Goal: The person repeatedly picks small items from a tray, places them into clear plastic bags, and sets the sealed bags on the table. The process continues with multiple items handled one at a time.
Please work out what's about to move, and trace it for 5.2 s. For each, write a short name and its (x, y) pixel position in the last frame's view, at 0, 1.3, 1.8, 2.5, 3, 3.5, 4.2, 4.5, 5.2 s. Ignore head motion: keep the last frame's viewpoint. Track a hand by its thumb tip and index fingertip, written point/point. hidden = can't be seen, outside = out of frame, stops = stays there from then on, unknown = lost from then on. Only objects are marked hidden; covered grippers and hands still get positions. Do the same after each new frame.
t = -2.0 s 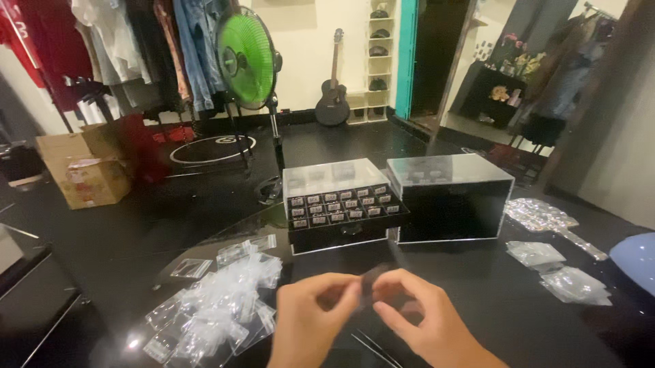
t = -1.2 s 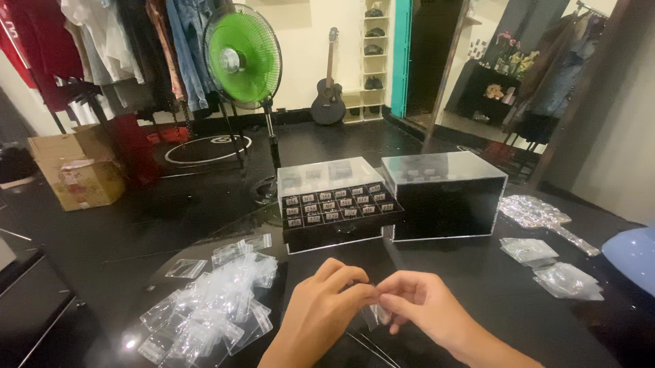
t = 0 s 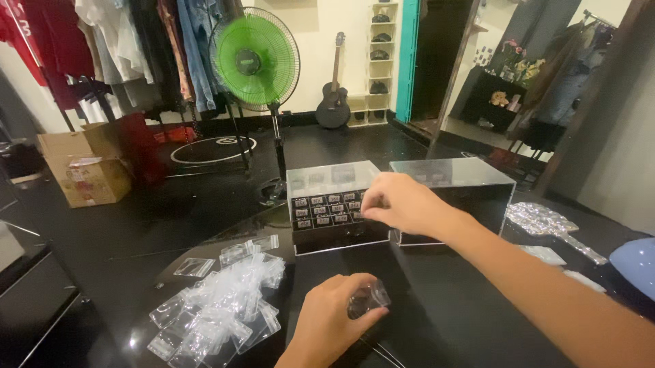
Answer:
small clear zip bag: (368, 300) (363, 296) (383, 312) (382, 328) (378, 322) (376, 311) (375, 314) (378, 319) (379, 323)
left hand: (384, 313)/(377, 286) (384, 308)/(368, 287) (373, 292)/(374, 297) (374, 305)/(371, 313) (373, 301)/(371, 315) (366, 293)/(372, 302) (367, 294)/(374, 307) (369, 299)/(374, 313) (370, 303)/(376, 313)
right hand: (365, 214)/(367, 219) (377, 288)/(372, 293) (390, 291)/(388, 298) (380, 302)/(381, 308) (381, 298)/(383, 307) (384, 290)/(386, 299) (385, 296)/(379, 290) (386, 299)/(385, 307) (387, 303)/(385, 309)

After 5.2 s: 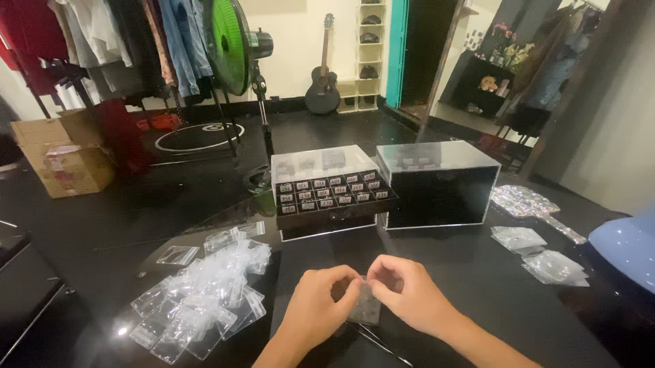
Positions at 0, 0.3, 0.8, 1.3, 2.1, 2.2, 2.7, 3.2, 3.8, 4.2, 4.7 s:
small clear zip bag: (365, 304) (365, 304) (364, 303) (365, 303) (363, 292) (365, 294) (497, 233) (538, 236) (525, 236) hidden hidden
left hand: (356, 285)/(362, 294) (357, 284)/(362, 296) (359, 281)/(357, 293) (362, 281)/(363, 291) (363, 285)/(360, 267) (366, 288)/(363, 264) (361, 287)/(367, 269) (357, 292)/(364, 276) (355, 292)/(363, 278) (356, 292)/(348, 295) (311, 260)/(298, 283)
right hand: (374, 284)/(372, 290) (374, 285)/(372, 290) (370, 281)/(373, 289) (371, 279)/(375, 288) (370, 276)/(374, 287) (375, 279)/(375, 289) (512, 228)/(504, 227) (555, 226)/(553, 233) (537, 230)/(539, 230) (524, 224)/(528, 221) (376, 297)/(381, 301)

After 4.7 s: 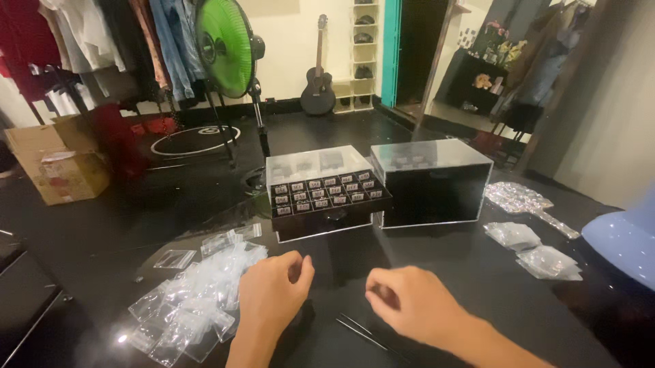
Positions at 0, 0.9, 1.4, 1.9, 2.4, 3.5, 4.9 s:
small clear zip bag: hidden hidden hidden hidden hidden (376, 281) (364, 296)
left hand: (306, 262)/(293, 286) (250, 272)/(247, 288) (229, 292)/(220, 278) (210, 293)/(206, 276) (185, 301)/(199, 257) (373, 287)/(374, 289) (383, 311)/(377, 277)
right hand: (371, 297)/(376, 302) (375, 302)/(380, 308) (376, 301)/(381, 309) (376, 300)/(380, 309) (376, 302)/(382, 310) (379, 273)/(377, 255) (371, 293)/(381, 290)

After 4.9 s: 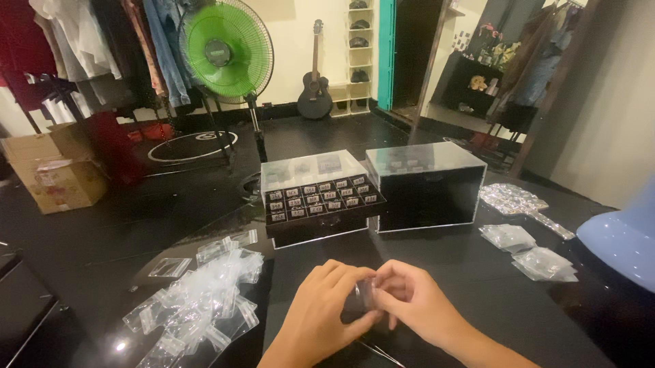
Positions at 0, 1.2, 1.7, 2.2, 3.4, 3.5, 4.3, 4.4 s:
small clear zip bag: (360, 298) (342, 276) (340, 276) (336, 273) (356, 295) stops
left hand: (379, 314)/(373, 279) (353, 282)/(347, 266) (351, 281)/(346, 268) (350, 276)/(341, 261) (349, 282)/(345, 290) stops
right hand: (367, 295)/(377, 293) (337, 191)/(337, 193) (333, 193)/(332, 198) (340, 204)/(343, 216) (358, 280)/(359, 286) stops

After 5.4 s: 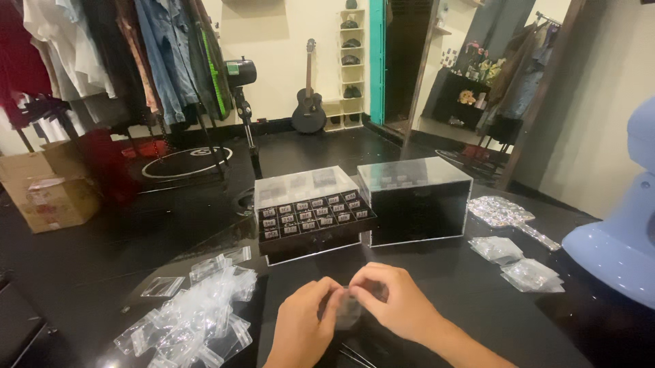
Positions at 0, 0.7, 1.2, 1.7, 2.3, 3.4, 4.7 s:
small clear zip bag: (347, 308) (349, 311) (350, 310) (369, 297) (534, 270) hidden hidden
left hand: (340, 295)/(340, 302) (342, 294)/(342, 305) (346, 296)/(346, 301) (344, 292)/(343, 278) (338, 299)/(343, 289) (220, 297)/(215, 285) (321, 325)/(321, 289)
right hand: (352, 290)/(352, 299) (351, 297)/(345, 300) (350, 293)/(351, 303) (374, 279)/(373, 289) (539, 262)/(541, 265) (358, 316)/(359, 319) (342, 307)/(344, 315)

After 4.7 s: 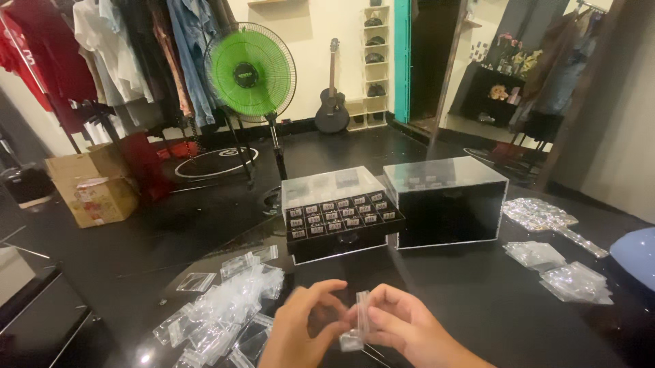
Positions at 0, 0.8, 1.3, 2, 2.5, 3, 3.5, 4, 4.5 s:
small clear zip bag: (357, 322) (381, 297) (377, 295) (385, 311) (375, 304) (369, 300) (368, 297) (367, 296) (363, 291)
left hand: (347, 326)/(348, 289) (396, 306)/(381, 292) (374, 289)/(379, 292) (362, 302)/(373, 303) (385, 312)/(381, 293) (376, 308)/(375, 296) (378, 308)/(374, 283) (378, 307)/(374, 286) (377, 298)/(368, 279)
right hand: (369, 309)/(371, 317) (387, 287)/(378, 287) (381, 294)/(381, 299) (377, 297)/(387, 307) (384, 300)/(388, 304) (390, 254)/(390, 256) (354, 225)/(357, 221) (355, 219)/(355, 222) (375, 253)/(379, 261)

